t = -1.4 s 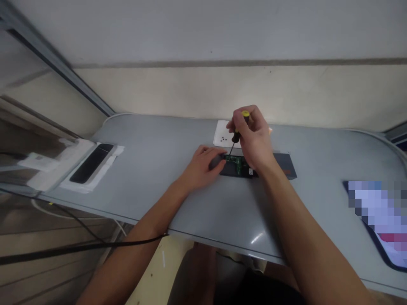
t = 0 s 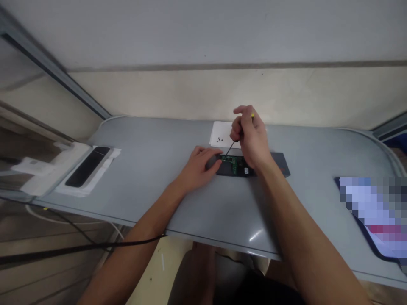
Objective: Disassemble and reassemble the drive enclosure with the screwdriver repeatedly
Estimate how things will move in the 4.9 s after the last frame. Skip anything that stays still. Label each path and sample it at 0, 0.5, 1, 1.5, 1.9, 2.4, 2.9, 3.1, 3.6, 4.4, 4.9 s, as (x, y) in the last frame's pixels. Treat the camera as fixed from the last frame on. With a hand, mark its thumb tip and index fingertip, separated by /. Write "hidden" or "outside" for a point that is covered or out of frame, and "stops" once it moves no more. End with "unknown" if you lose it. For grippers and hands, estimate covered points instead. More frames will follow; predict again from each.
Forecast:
black and yellow screwdriver: (237, 137) (237, 137) (240, 138) (239, 136) (237, 136) (235, 135) (235, 136) (241, 139) (234, 139) (257, 151) (275, 160)
dark gray enclosure cover: (277, 164) (277, 164) (277, 164) (277, 164) (277, 164) (277, 164) (277, 164) (277, 164) (277, 164) (265, 167) (259, 160)
left hand: (219, 162)/(224, 154) (219, 162)/(224, 154) (219, 161)/(223, 153) (219, 162)/(223, 154) (219, 161)/(223, 153) (218, 161)/(224, 157) (219, 161)/(224, 157) (219, 161)/(225, 158) (220, 162)/(225, 158) (224, 167)/(225, 145) (222, 177)/(224, 146)
right hand: (249, 101)/(238, 116) (241, 103)/(242, 122) (246, 105)/(251, 119) (238, 108)/(245, 120) (247, 103)/(237, 120) (248, 103)/(239, 117) (249, 101)/(234, 119) (256, 100)/(248, 123) (230, 110)/(239, 125) (238, 161)/(237, 144) (264, 170)/(257, 158)

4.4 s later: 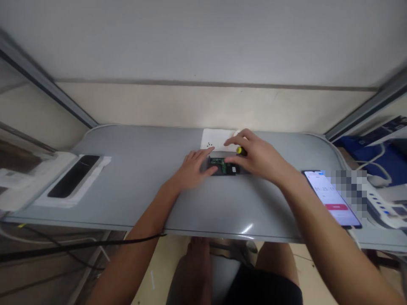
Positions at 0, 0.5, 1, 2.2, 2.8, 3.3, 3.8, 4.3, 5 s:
black and yellow screwdriver: (240, 152) (255, 159) (239, 166) (253, 147) (233, 145) (233, 144) (240, 147) (238, 149) (234, 142)
drive enclosure body with green circuit board: (222, 166) (222, 169) (222, 169) (228, 169) (226, 163) (223, 159) stops
dark gray enclosure cover: (248, 166) (244, 162) (228, 168) (230, 170) (225, 164) (222, 157) stops
left hand: (214, 169)/(214, 149) (212, 178)/(213, 151) (214, 181)/(213, 151) (222, 184)/(222, 162) (214, 163)/(215, 160) (210, 159)/(210, 157) (210, 164)/(209, 155) (211, 161)/(212, 156) (208, 160)/(211, 160)
right hand: (226, 161)/(224, 147) (247, 168)/(242, 159) (235, 178)/(226, 162) (273, 127)/(254, 139) (240, 136)/(231, 145) (244, 134)/(232, 144) (254, 129)/(242, 145) (252, 132)/(242, 147) (250, 131)/(237, 141)

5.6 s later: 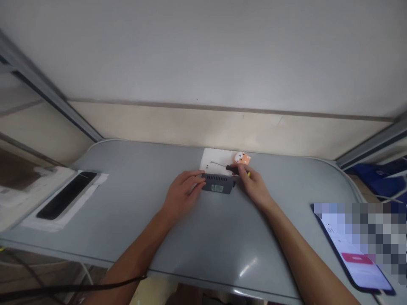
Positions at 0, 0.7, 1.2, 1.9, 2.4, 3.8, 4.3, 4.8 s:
black and yellow screwdriver: (231, 169) (255, 173) stops
left hand: (202, 182)/(205, 183) (202, 182)/(208, 177) (219, 181)/(226, 179) stops
right hand: (238, 165)/(230, 168) (266, 160)/(264, 169) stops

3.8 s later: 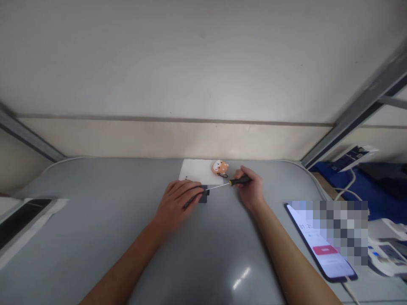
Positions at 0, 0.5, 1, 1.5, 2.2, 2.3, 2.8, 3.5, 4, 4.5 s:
black and yellow screwdriver: (232, 182) (232, 183) (233, 183) (231, 184) (214, 176) (208, 180) (210, 178) (221, 180) (227, 174) (223, 176)
drive enclosure body with green circuit board: (198, 195) (198, 195) (198, 196) (199, 196) (194, 195) (194, 195) (193, 195) (203, 201) stops
left hand: (198, 194)/(204, 191) (199, 194)/(204, 192) (200, 195)/(204, 192) (199, 196)/(206, 192) (176, 182)/(184, 178) (170, 179)/(177, 176) (182, 192)/(187, 184) (194, 195)/(195, 187) (193, 191)/(195, 188) (193, 194)/(194, 190)
right hand: (241, 166)/(239, 177) (239, 168)/(238, 178) (240, 169)/(240, 179) (238, 169)/(239, 179) (215, 178)/(216, 173) (211, 181)/(213, 176) (212, 179)/(213, 177) (227, 168)/(226, 177) (236, 167)/(236, 174) (232, 168)/(232, 175)

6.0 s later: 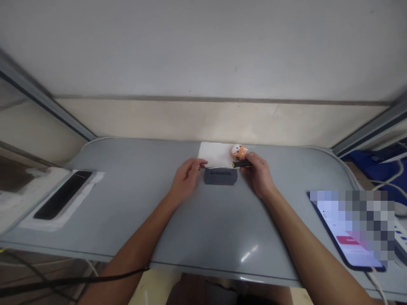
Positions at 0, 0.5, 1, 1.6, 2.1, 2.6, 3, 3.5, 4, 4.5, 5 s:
black and yellow screwdriver: (235, 164) (236, 164) (236, 164) (229, 163) (231, 159) (244, 160) (245, 164) stops
drive enclosure body with green circuit board: (220, 176) (220, 176) (220, 176) (215, 176) (213, 174) (211, 174) (213, 176) stops
dark gray enclosure cover: (220, 175) (220, 175) (220, 175) (215, 175) (213, 174) (211, 174) (213, 176) stops
left hand: (199, 161)/(207, 164) (202, 168)/(209, 170) (202, 170)/(210, 172) (196, 167)/(203, 170) (199, 166)/(207, 165) (202, 168)/(208, 163) (213, 175)/(219, 168) stops
right hand: (244, 155)/(245, 162) (245, 154)/(246, 162) (245, 155)/(246, 162) (235, 155)/(233, 163) (239, 153)/(236, 159) (255, 152)/(254, 159) stops

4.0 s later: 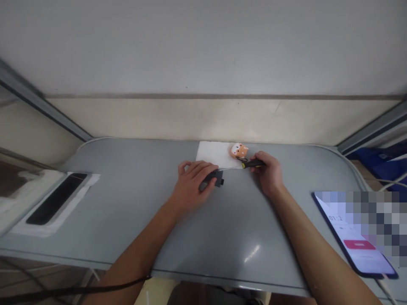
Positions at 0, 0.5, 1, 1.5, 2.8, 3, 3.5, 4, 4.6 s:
black and yellow screwdriver: (246, 164) (245, 164) (248, 164) (248, 163) (251, 157) (250, 157) (250, 157) (251, 157) (261, 176)
drive enclosure body with green circuit board: (212, 178) (211, 178) (212, 177) (212, 177) (212, 176) (212, 175) (225, 179) stops
dark gray enclosure cover: (212, 178) (211, 178) (212, 177) (212, 177) (212, 176) (212, 175) (225, 179) stops
left hand: (213, 176)/(218, 169) (212, 176)/(219, 171) (213, 176)/(219, 171) (213, 176)/(219, 172) (198, 166)/(200, 162) (199, 164)/(199, 163) (217, 183)/(216, 172) (215, 180)/(217, 167) (214, 179)/(217, 170)
right hand: (255, 154)/(255, 161) (254, 154)/(253, 162) (257, 153)/(255, 161) (259, 153)/(259, 162) (264, 149)/(261, 155) (263, 150)/(261, 156) (263, 150)/(259, 156) (264, 149)/(261, 157) (266, 156)/(269, 169)

